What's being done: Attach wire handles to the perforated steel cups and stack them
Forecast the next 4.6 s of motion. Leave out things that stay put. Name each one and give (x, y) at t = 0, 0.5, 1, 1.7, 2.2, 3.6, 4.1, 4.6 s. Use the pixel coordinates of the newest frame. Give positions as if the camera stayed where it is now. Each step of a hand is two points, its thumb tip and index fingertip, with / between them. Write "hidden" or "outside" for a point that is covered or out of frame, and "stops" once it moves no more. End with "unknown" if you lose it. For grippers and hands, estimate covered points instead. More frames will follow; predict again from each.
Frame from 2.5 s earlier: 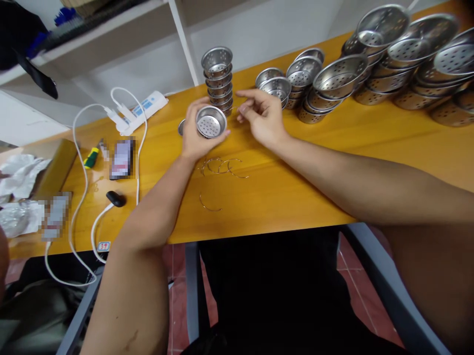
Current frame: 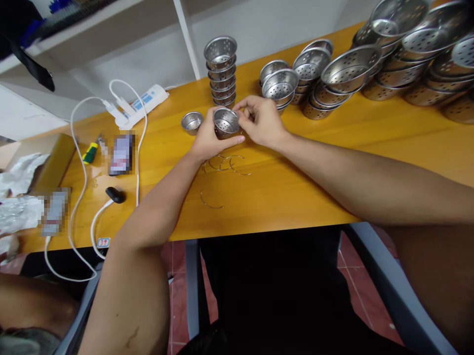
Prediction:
perforated steel cup: (226, 122) (226, 123) (225, 125) (223, 123) (220, 121) (284, 24) (275, 63) (278, 63)
curved wire handle: (235, 112) (235, 112) (231, 115) (226, 122) (222, 123) hidden hidden hidden
left hand: (240, 143)/(225, 110) (240, 143)/(226, 109) (236, 139)/(229, 114) (236, 139)/(229, 114) (234, 135)/(225, 111) (222, 116)/(206, 93) (210, 114)/(197, 95) (205, 128)/(187, 108)
right hand: (225, 116)/(231, 117) (226, 116)/(230, 115) (225, 116)/(229, 117) (224, 124)/(234, 122) (222, 126)/(225, 118) (271, 56)/(283, 5) (247, 40)/(266, 51) (254, 59)/(250, 56)

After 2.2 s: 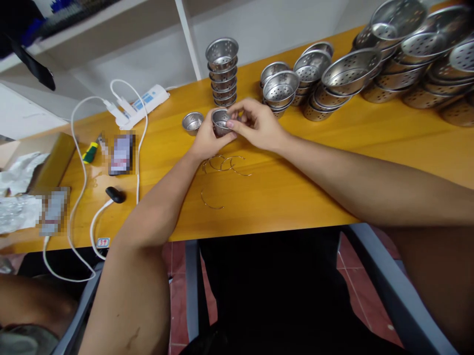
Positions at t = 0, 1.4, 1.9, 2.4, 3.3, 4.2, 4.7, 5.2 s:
perforated steel cup: (221, 121) (285, 26) (275, 65) (279, 63) stops
perforated steel cup: (193, 123) (193, 123) (193, 123) (192, 120) (202, 116) stops
left hand: (235, 135)/(226, 111) (223, 117)/(208, 93) (211, 114)/(199, 96) (206, 128)/(188, 108) (221, 123)/(199, 101) (216, 118)/(197, 102) (217, 117)/(197, 102) (219, 118)/(196, 98)
right hand: (223, 126)/(227, 118) (272, 57)/(285, 7) (249, 41)/(268, 52) (256, 60)/(252, 57) (236, 157)/(232, 160) (228, 174)/(215, 167) (233, 157)/(226, 158) (237, 155)/(233, 156)

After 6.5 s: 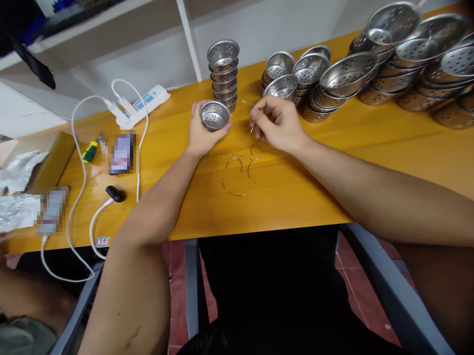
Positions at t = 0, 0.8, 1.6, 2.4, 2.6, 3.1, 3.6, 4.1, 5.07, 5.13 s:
perforated steel cup: (215, 116) (227, 121) (238, 127) (234, 127) (236, 128) (236, 126) (234, 119) (232, 118) (257, 100) (272, 76)
curved wire handle: (252, 120) (249, 115) (249, 119) (244, 125) (241, 128) (238, 128) hidden hidden hidden hidden
left hand: (233, 127)/(213, 105) (240, 138)/(227, 109) (249, 152)/(239, 112) (245, 144)/(239, 118) (247, 147)/(240, 117) (247, 146)/(240, 117) (243, 139)/(234, 104) (240, 135)/(230, 100) (247, 143)/(234, 103) (244, 141)/(232, 103)
right hand: (243, 110)/(250, 117) (241, 119)/(247, 118) (239, 123)/(247, 122) (244, 131)/(248, 128) (240, 127)/(249, 125) (237, 129)/(246, 129) (237, 130)/(243, 114) (236, 137)/(239, 122) (247, 127)/(248, 79) (260, 108)/(267, 50)

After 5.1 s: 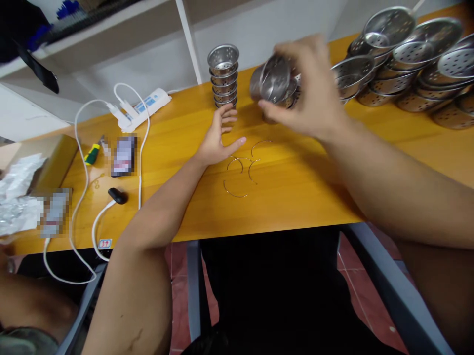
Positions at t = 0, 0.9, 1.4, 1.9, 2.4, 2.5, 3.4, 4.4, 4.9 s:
perforated steel cup: (272, 81) hidden hidden (282, 56) stops
perforated steel cup: (223, 58) (223, 58) (223, 58) (217, 69) (220, 74) (228, 58) (249, 121) (217, 111) (220, 113)
perforated steel cup: hidden hidden hidden (218, 83) (216, 87) (217, 75) (234, 126) (239, 133) (239, 133)
stack of small steel cups: (224, 94) (224, 94) (224, 94) (220, 107) (214, 113) (211, 107) (194, 103) stops
curved wire handle: (256, 144) (256, 144) (256, 144) (256, 144) (256, 144) (256, 144) hidden hidden (261, 155)
left hand: (245, 143)/(232, 106) (230, 125)/(212, 100) (206, 108)/(189, 104) (220, 115)/(199, 99) (229, 124)/(216, 105) (225, 122)/(210, 108) (244, 147)/(239, 113) (227, 126)/(211, 100) (229, 128)/(211, 99)

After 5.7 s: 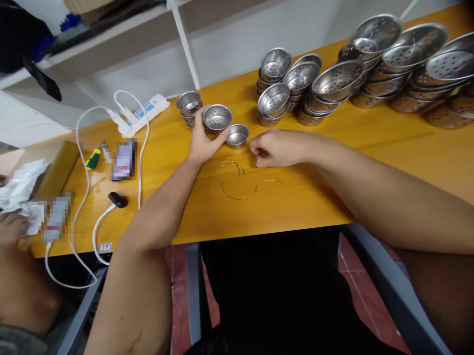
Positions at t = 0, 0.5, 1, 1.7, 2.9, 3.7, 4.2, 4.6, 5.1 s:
perforated steel cup: (217, 118) (214, 123) (217, 124) (231, 127) (231, 130) (231, 129) (227, 124) (227, 124) (227, 128)
curved wire handle: (254, 153) (245, 145) (254, 123) (246, 118) (238, 131) (235, 133) (234, 131) (233, 129) (231, 127)
left hand: (226, 134)/(210, 107) (229, 134)/(211, 109) (231, 137)/(215, 109) (244, 151)/(228, 109) (247, 146)/(236, 118) (247, 145)/(236, 119) (244, 137)/(226, 109) (243, 139)/(227, 107) (241, 137)/(227, 116)
right hand: (259, 161)/(263, 158) (239, 154)/(242, 149) (243, 120)/(241, 118) (238, 123)/(239, 118) (238, 141)/(243, 134) (234, 143)/(239, 136) (234, 145)/(231, 129) (233, 145)/(231, 127) (234, 138)/(234, 133)

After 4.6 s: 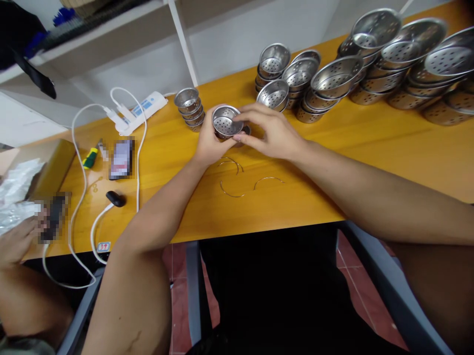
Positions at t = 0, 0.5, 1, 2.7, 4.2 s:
perforated steel cup: (226, 121) (225, 125) (225, 126) (293, 130) (293, 122)
perforated steel cup: (245, 130) hidden hidden (229, 130) (217, 122)
curved wire handle: (267, 177) (267, 177) (267, 177) (267, 177) (246, 180)
left hand: (241, 137)/(225, 105) (240, 135)/(226, 114) (242, 135)/(226, 113) (234, 144)/(225, 118) (230, 129)/(215, 112)
right hand: (232, 143)/(230, 124) (233, 135)/(233, 130) (235, 134)/(232, 133) (281, 139)/(293, 121) (247, 180)/(233, 158)

